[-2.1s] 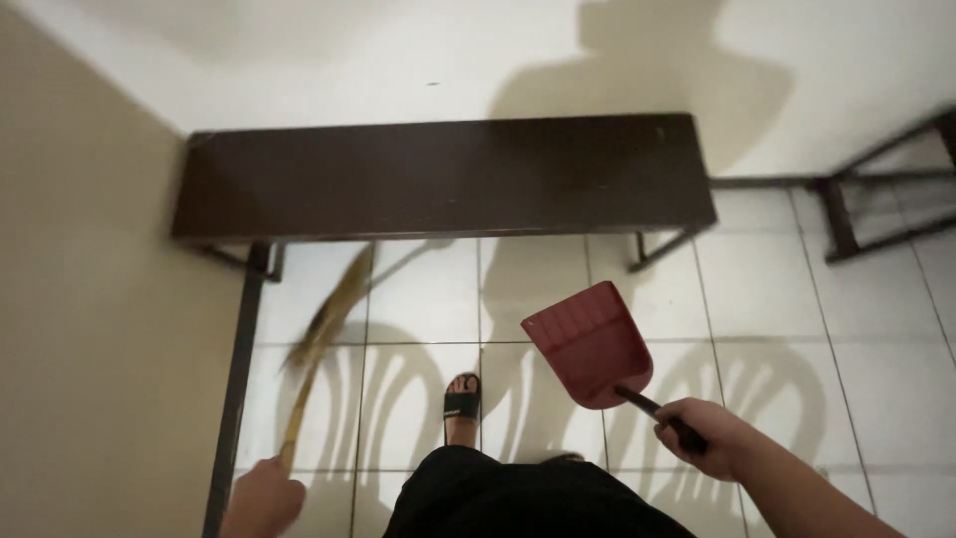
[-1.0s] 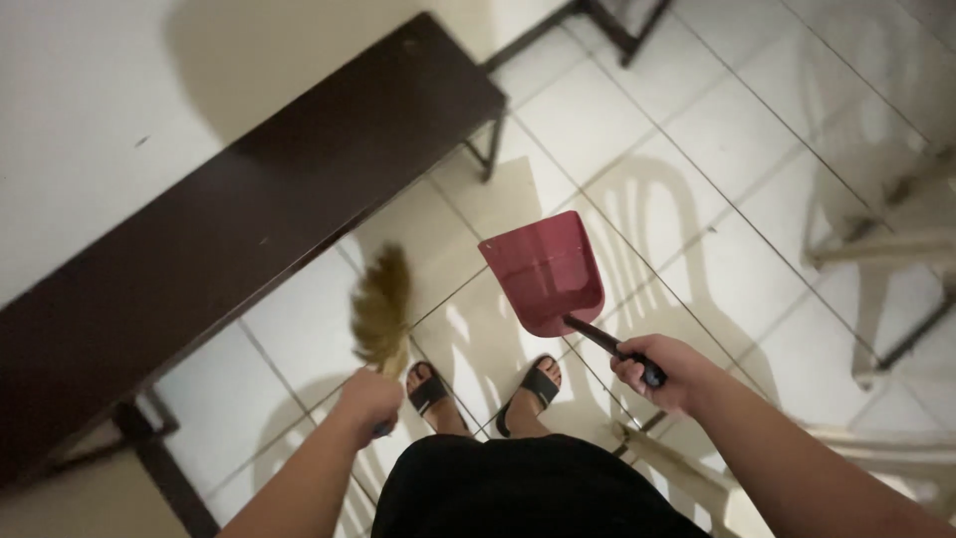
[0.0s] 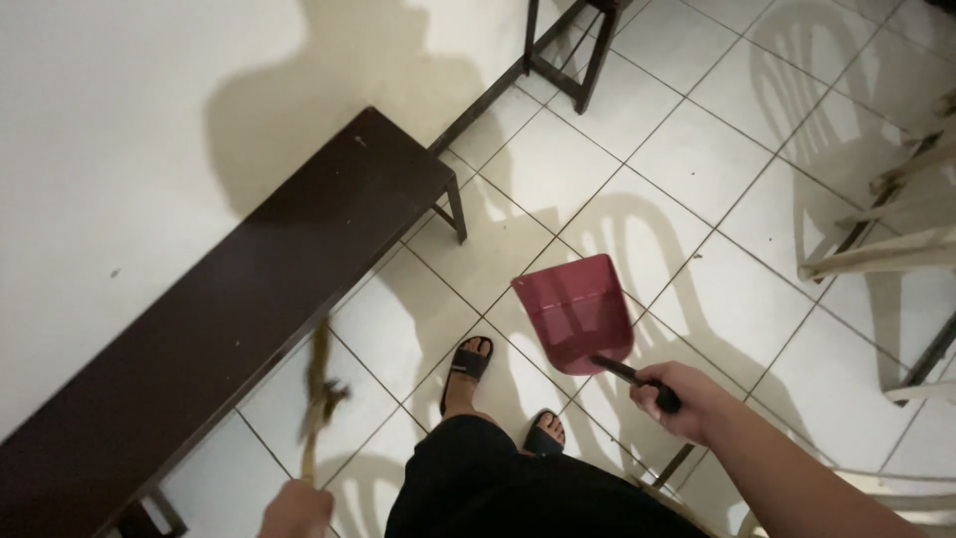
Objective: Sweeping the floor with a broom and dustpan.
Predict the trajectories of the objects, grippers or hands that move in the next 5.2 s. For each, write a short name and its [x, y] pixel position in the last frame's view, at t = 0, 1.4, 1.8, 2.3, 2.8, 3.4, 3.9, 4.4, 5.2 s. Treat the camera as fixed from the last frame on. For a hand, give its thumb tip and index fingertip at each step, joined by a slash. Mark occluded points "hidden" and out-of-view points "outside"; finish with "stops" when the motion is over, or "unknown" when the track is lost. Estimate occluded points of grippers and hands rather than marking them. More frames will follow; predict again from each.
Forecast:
straw broom with yellow handle: [315, 411] [584, 379] [582, 515] [619, 344] [491, 233] [268, 418] [377, 292] [545, 283] [600, 432]
red dustpan with black handle: [580, 323] [683, 370] [715, 428] [672, 413] [596, 284] [465, 263] [577, 279] [673, 379] [720, 423]
left hand: [323, 495]/[312, 501] [495, 350]/[490, 357] [529, 450]/[516, 448] [546, 330]/[536, 333] [360, 307]/[367, 307] [262, 452]/[261, 474] [372, 339]/[369, 347] [458, 299]/[455, 303] [558, 368]/[558, 360]
right hand: [643, 374]/[641, 382] [680, 477]/[667, 478] outside [663, 518]/[655, 523] [642, 374]/[637, 381] [546, 320]/[544, 330] [620, 384]/[615, 392] [650, 488]/[644, 490] [671, 526]/[659, 525]

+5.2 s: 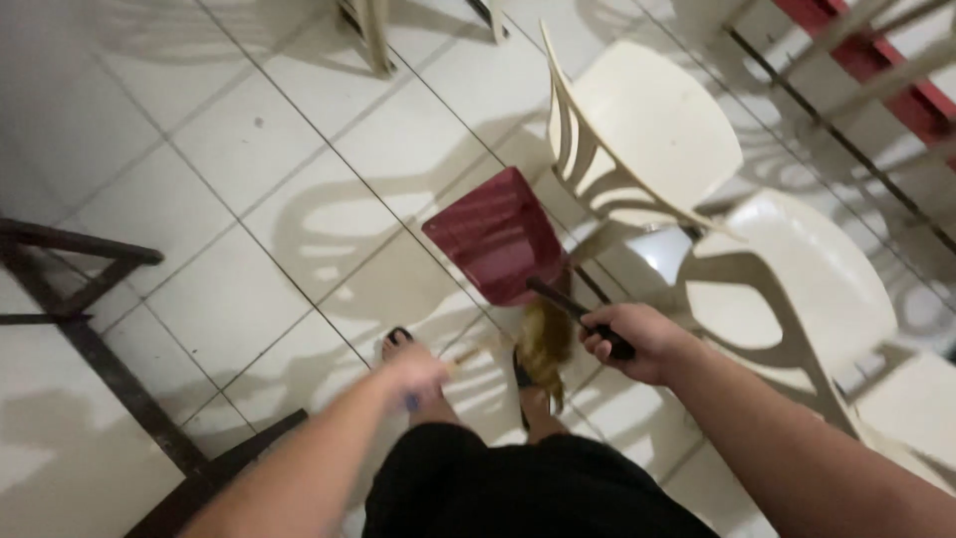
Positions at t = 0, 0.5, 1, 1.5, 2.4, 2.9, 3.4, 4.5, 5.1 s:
straw broom with yellow handle: [508, 342] [328, 195] [64, 297] [31, 514] [232, 80] [11, 237] [5, 384] outside outside
red dustpan with black handle: [503, 247] [451, 224] [260, 205] [99, 300] [301, 22] [188, 83] [30, 170] [192, 95] outside
left hand: [444, 376]/[436, 378] [283, 269]/[284, 280] [65, 471]/[82, 453] outside [224, 178]/[220, 181] [17, 337]/[49, 342] [41, 440]/[48, 443] outside [13, 149]/[26, 172]
right hand: [587, 314]/[587, 324] [522, 285]/[522, 294] [351, 213]/[357, 220] [199, 232]/[213, 239] [378, 25]/[385, 30] [261, 53]/[271, 59] [129, 99]/[144, 120] [259, 83]/[260, 100] outside

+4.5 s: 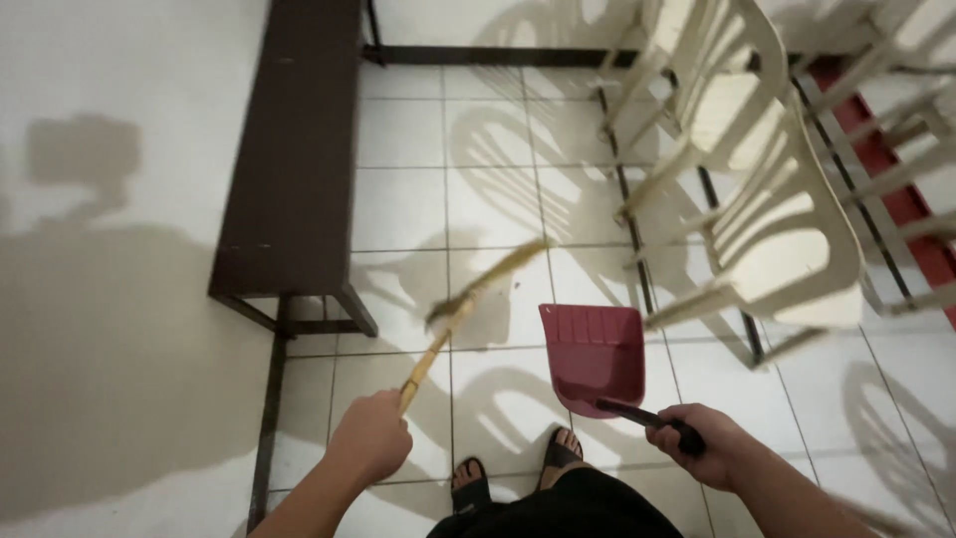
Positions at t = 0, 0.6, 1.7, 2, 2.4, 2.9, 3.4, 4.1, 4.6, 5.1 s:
straw broom with yellow handle: [451, 323] [426, 276] [454, 172] [398, 208] [420, 192] [486, 78] [394, 103] [483, 88] [462, 71] [403, 205]
red dustpan with black handle: [596, 368] [588, 235] [589, 147] [586, 131] [581, 111] [538, 71] [516, 56] [534, 22] [528, 22] [504, 16]
left hand: [405, 422]/[402, 412] [447, 311]/[439, 330] [470, 245]/[459, 252] [455, 269]/[446, 272] [433, 228]/[427, 225] [444, 125]/[446, 129] [429, 175]/[422, 176] [491, 110]/[492, 121] [475, 128]/[457, 138] [438, 222]/[437, 229]
right hand: [668, 415]/[658, 426] [669, 278]/[665, 288] [651, 180]/[652, 189] [650, 167]/[650, 175] [636, 145]/[635, 152] [597, 101]/[594, 109] [571, 72]/[570, 80] [588, 34]/[590, 41] [580, 31]/[583, 38] [560, 20]/[562, 26]

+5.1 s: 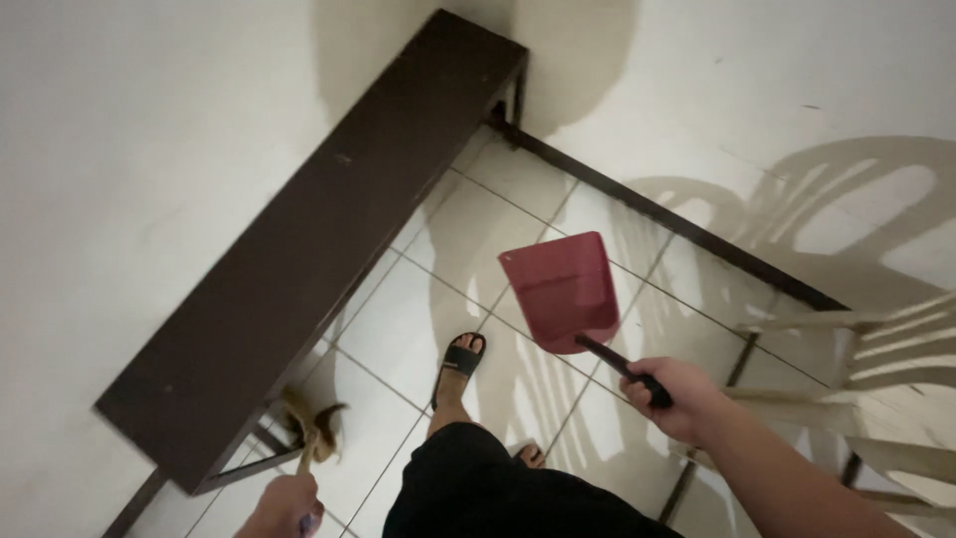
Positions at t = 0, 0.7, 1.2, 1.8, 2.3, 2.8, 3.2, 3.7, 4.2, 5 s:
straw broom with yellow handle: [311, 438] [449, 217] [524, 254] [388, 263] [376, 261] [507, 182] [532, 238] [524, 341] [547, 204] [574, 208]
red dustpan with black handle: [565, 302] [625, 277] [636, 310] [567, 221] [564, 222] [651, 307] [631, 377] [605, 453] [596, 500] [595, 426]
left hand: [325, 492]/[321, 497] [434, 270]/[430, 276] [450, 267]/[447, 277] [332, 369]/[327, 364] [424, 292]/[424, 295] [508, 222]/[506, 227] [473, 269]/[474, 265] [444, 301]/[441, 301] [448, 181]/[453, 174] [535, 208]/[530, 207]
right hand: [635, 364]/[631, 375] [655, 374]/[647, 382] [636, 399]/[627, 404] [611, 277]/[601, 288] [616, 302]/[607, 313] [642, 408]/[632, 412] [600, 468]/[591, 467] [564, 536]/outside outside [535, 506]/[507, 491]

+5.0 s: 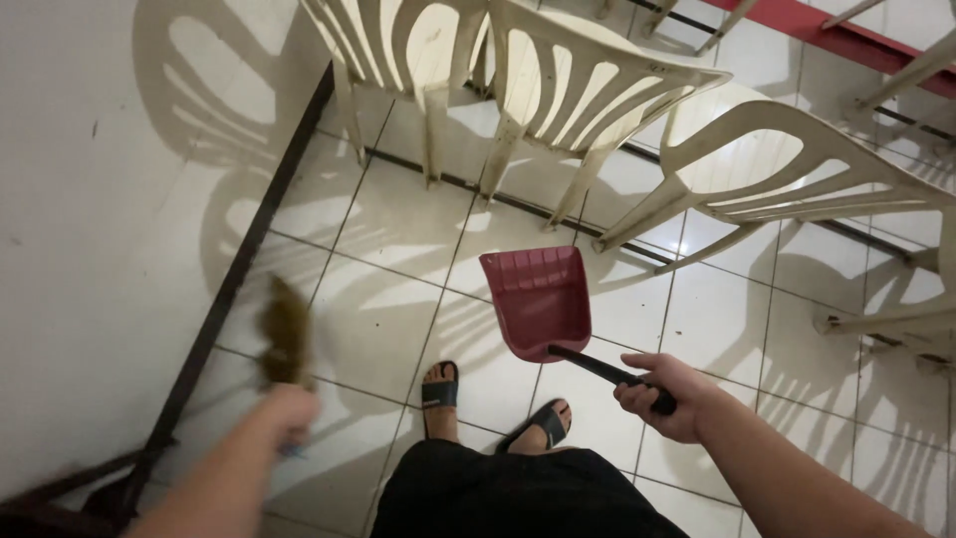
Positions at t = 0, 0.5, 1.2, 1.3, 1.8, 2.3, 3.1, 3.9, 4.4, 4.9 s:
straw broom with yellow handle: [291, 366] [405, 320] [307, 267] [342, 260] [449, 308] [237, 337] [640, 384] [345, 246] [227, 313] [295, 250]
red dustpan with black handle: [541, 312] [557, 301] [566, 331] [573, 333] [589, 342] [622, 371] [756, 451] [663, 340] [509, 261] [577, 275]
left hand: [301, 414]/[301, 420] [300, 393]/[298, 397] [283, 291]/[273, 300] [331, 303]/[327, 306] [352, 358]/[358, 354] [216, 404]/[206, 410] [588, 412]/[581, 414] [281, 317]/[275, 317] [187, 356]/[174, 375] [278, 260]/[269, 277]
right hand: [627, 355]/[626, 383] [623, 367]/[618, 380] [629, 411]/[620, 422] [632, 415]/[624, 426] [636, 422]/[629, 430] [677, 439]/[669, 446] outside [697, 415]/[688, 420] [589, 330]/[586, 340] [632, 366]/[624, 375]

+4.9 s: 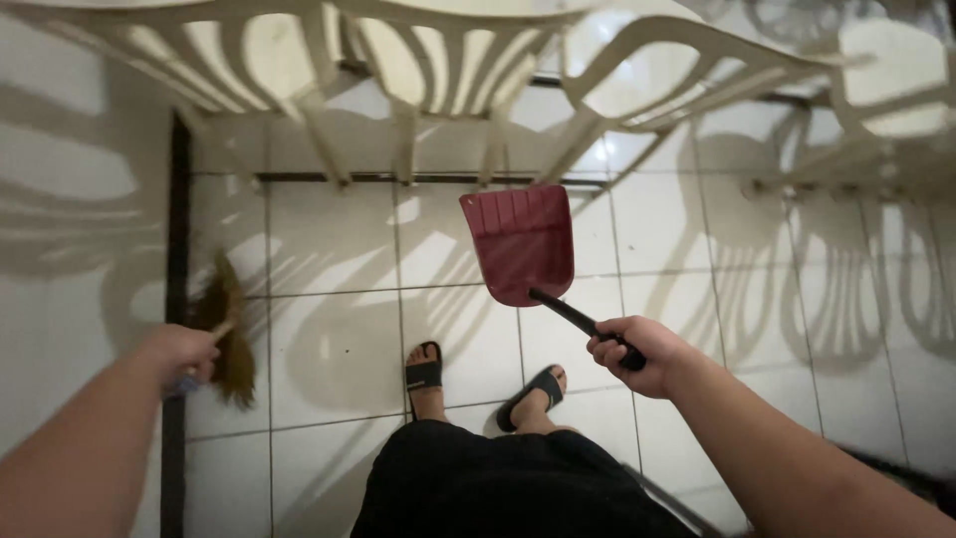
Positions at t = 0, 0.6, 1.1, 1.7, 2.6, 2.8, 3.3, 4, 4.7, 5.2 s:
straw broom with yellow handle: [224, 329] [274, 259] [524, 278] [523, 226] [235, 410] [314, 365] [592, 304] [816, 332] [754, 341] [779, 162]
red dustpan with black handle: [521, 254] [580, 285] [659, 302] [686, 314] [523, 271] [567, 278] [729, 361] [831, 431] [801, 470] [834, 349]
left hand: [210, 347]/[208, 368] [268, 285]/[269, 291] [480, 328]/[479, 322] [442, 310]/[447, 297] [222, 444]/[211, 462] [302, 384]/[308, 397] [561, 325]/[560, 331] [741, 306]/[735, 308] [733, 303]/[729, 296] [730, 166]/[730, 163]
right hand: [601, 324]/[597, 335] [640, 356]/[633, 367] [706, 386]/[700, 393] [710, 375]/[709, 381] [597, 335]/[594, 345] [633, 354]/[627, 363] [747, 438]/[743, 443] [800, 488]/[796, 491] [750, 515]/[742, 509] [801, 414]/[792, 411]

